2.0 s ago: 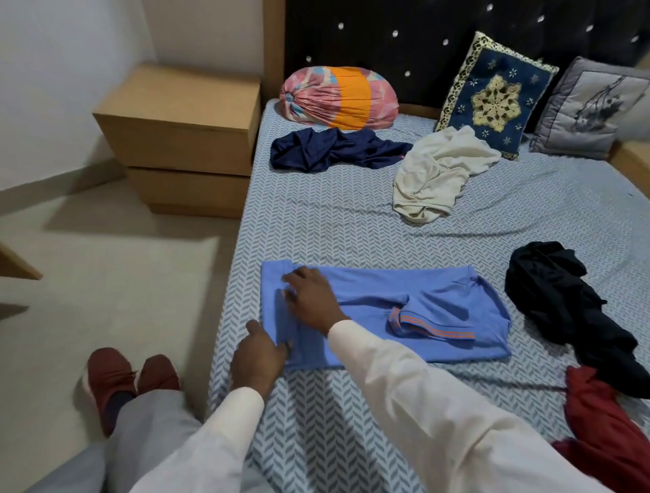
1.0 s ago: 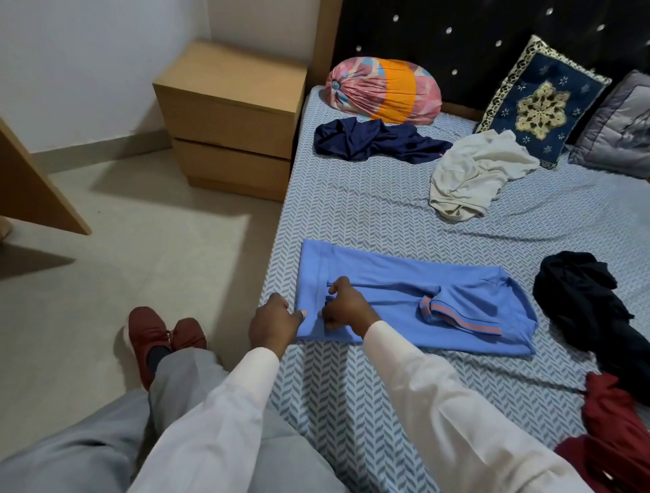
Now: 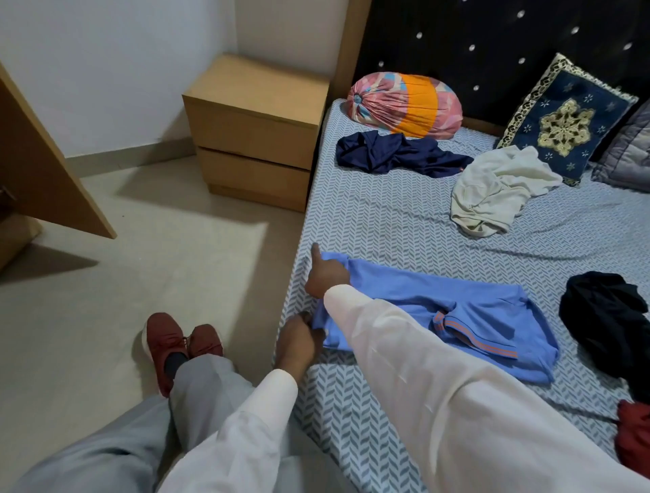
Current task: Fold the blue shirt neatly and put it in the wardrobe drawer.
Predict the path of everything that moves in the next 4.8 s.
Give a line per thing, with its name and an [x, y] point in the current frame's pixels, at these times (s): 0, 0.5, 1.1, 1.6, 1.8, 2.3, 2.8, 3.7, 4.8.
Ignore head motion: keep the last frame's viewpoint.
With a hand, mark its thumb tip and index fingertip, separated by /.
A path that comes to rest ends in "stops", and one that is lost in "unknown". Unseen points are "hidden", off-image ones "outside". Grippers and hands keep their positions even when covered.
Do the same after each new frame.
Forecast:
blue polo shirt: [437, 317] [402, 316] [416, 315] [428, 318] [429, 319] [424, 318] [419, 317] [359, 313] [449, 437]
left hand: [319, 331]/[314, 332] [285, 326]/[284, 320] [360, 360]/[367, 340] [368, 358]/[373, 347] [369, 357]/[373, 344] [382, 339]/[365, 344] [351, 333]/[345, 340] [392, 393]/[389, 366] [366, 357]/[379, 347]
right hand: [318, 277]/[322, 245] [293, 276]/[300, 250] [444, 309]/[442, 278] [472, 320]/[471, 292] [475, 334]/[482, 295] [462, 334]/[463, 328] [358, 294]/[370, 271] [438, 304]/[409, 291] [530, 376]/[519, 361]

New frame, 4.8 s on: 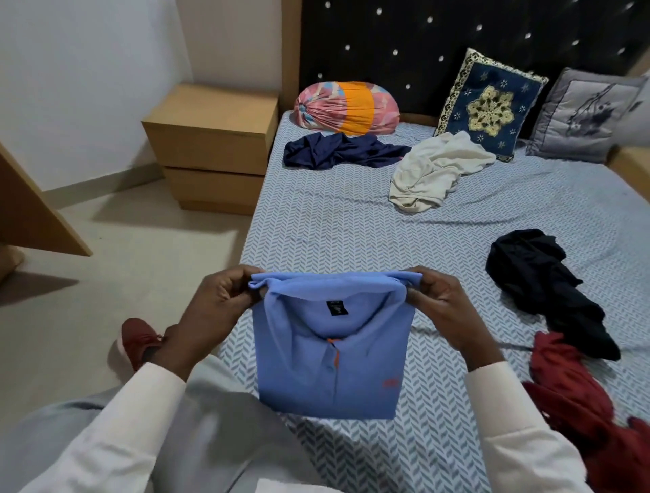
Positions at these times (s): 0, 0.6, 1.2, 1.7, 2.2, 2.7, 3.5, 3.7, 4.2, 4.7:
blue polo shirt: [333, 344] [328, 329] [324, 333] [323, 336] [327, 331] [327, 335] [324, 334] stops
left hand: [264, 291]/[273, 281] [286, 290]/[281, 304] [271, 373]/[258, 352] [308, 282]/[305, 295] [298, 284]/[299, 294] [289, 294]/[294, 287] [296, 266]/[297, 265] [300, 271]/[299, 269] [292, 271]/[298, 273] [301, 284]/[290, 282]
right hand: [398, 291]/[388, 280] [364, 286]/[378, 304] [359, 383]/[377, 376] [329, 278]/[325, 274] [303, 259]/[310, 266] [306, 265]/[299, 262] [318, 301]/[323, 304] [323, 277]/[330, 276] [353, 276]/[353, 279] [344, 283]/[359, 289]

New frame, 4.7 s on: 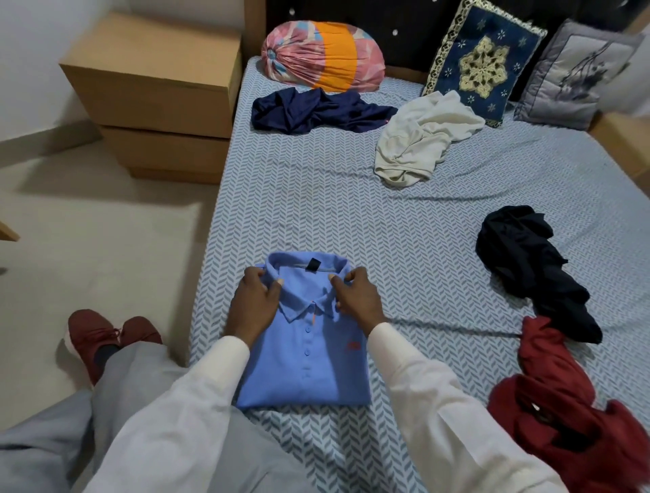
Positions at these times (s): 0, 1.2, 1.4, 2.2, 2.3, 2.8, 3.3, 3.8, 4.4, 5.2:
blue polo shirt: [307, 332] [307, 333] [308, 335] [309, 335] [308, 333] [312, 334] [272, 313] outside hidden hidden
left hand: [280, 281]/[266, 277] [256, 330]/[242, 343] [267, 360]/[238, 376] [266, 328]/[249, 297] [266, 321]/[255, 290] [282, 341]/[279, 302] [245, 310]/[250, 262] outside/[3, 191] unknown
right hand: [330, 277]/[346, 282] [361, 270]/[364, 278] [354, 291]/[369, 302] [348, 320]/[354, 287] [343, 318]/[345, 290] [339, 333]/[338, 288] [315, 316]/[313, 263] [128, 258]/[128, 189] unknown

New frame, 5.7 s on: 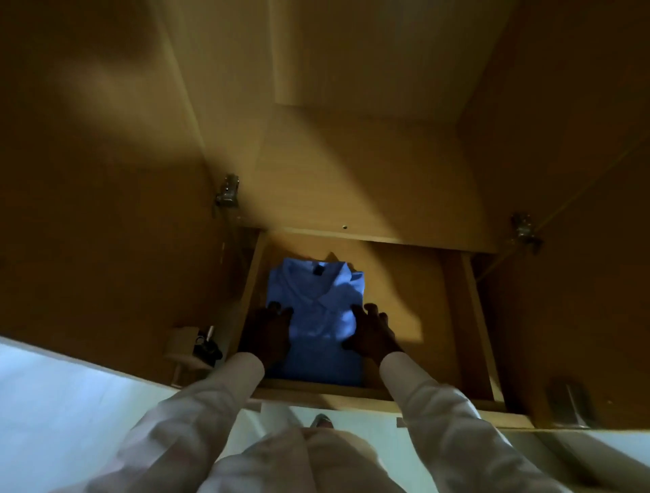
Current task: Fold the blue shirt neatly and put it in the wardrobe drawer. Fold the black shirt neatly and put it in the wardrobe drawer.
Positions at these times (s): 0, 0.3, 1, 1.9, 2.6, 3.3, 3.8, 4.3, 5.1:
blue polo shirt: [318, 320] [314, 318] [299, 324] hidden hidden hidden hidden hidden hidden
left hand: [286, 335]/[289, 302] [288, 354]/[297, 325] [324, 354]/[331, 339] outside outside outside outside outside outside
right hand: [344, 343]/[354, 305] [332, 361]/[354, 311] [380, 361]/[391, 336] outside outside outside outside outside outside

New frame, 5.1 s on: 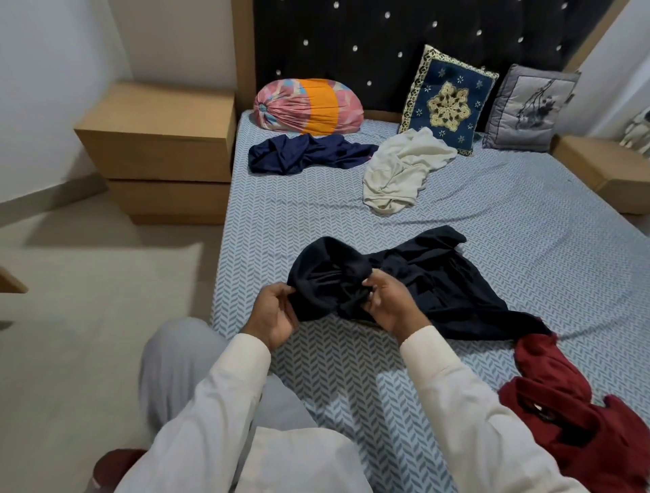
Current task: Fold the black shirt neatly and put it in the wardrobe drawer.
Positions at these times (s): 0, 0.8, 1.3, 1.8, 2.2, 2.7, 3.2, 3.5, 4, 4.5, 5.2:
black shirt: [411, 285] [324, 171] [328, 197] [348, 259] [342, 262] [363, 245] [355, 264] [368, 268] [374, 267] [372, 268] [352, 259]
left hand: [297, 296]/[309, 285] [292, 85]/[286, 82] [424, 225]/[435, 192] [305, 319]/[311, 305] [311, 322]/[319, 297] [275, 271]/[280, 256] [273, 298]/[281, 302] [277, 316]/[281, 315] [276, 287]/[277, 280] [281, 280]/[288, 276] [251, 258]/[262, 261]
right hand: [362, 286]/[361, 275] [390, 71]/[392, 53] [503, 130]/[510, 119] [340, 317]/[354, 312] [350, 324]/[340, 323] [435, 256]/[461, 262] [413, 318]/[416, 303] [331, 320]/[321, 296] [294, 279]/[297, 284] [288, 285]/[289, 285] [448, 303]/[439, 297]

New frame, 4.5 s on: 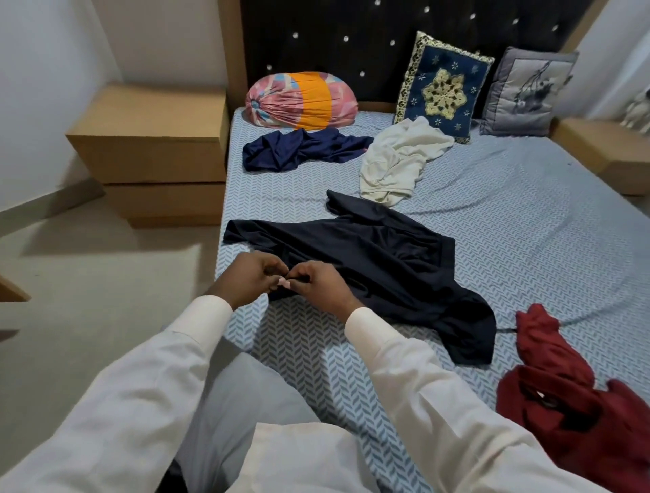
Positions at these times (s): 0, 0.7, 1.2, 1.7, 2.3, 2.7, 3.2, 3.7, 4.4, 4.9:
black shirt: [371, 262] [352, 256] [355, 274] [380, 70] [357, 139] [350, 213] [354, 263] [356, 298] [361, 294] [363, 290]
left hand: [278, 278]/[286, 275] [248, 258]/[259, 261] [266, 327]/[263, 323] outside [267, 179]/[271, 169] [269, 278]/[266, 270] [267, 332]/[270, 320] [269, 379]/[266, 361] [328, 363]/[340, 316] [345, 340]/[337, 287]
right hand: [286, 283]/[287, 283] [448, 294]/[439, 289] [415, 329]/[431, 324] [505, 31]/[515, 3] [457, 170]/[449, 164] [449, 264]/[438, 257] [472, 312]/[467, 304] [475, 365]/[475, 352] [490, 363]/[499, 363] [497, 324]/[496, 332]

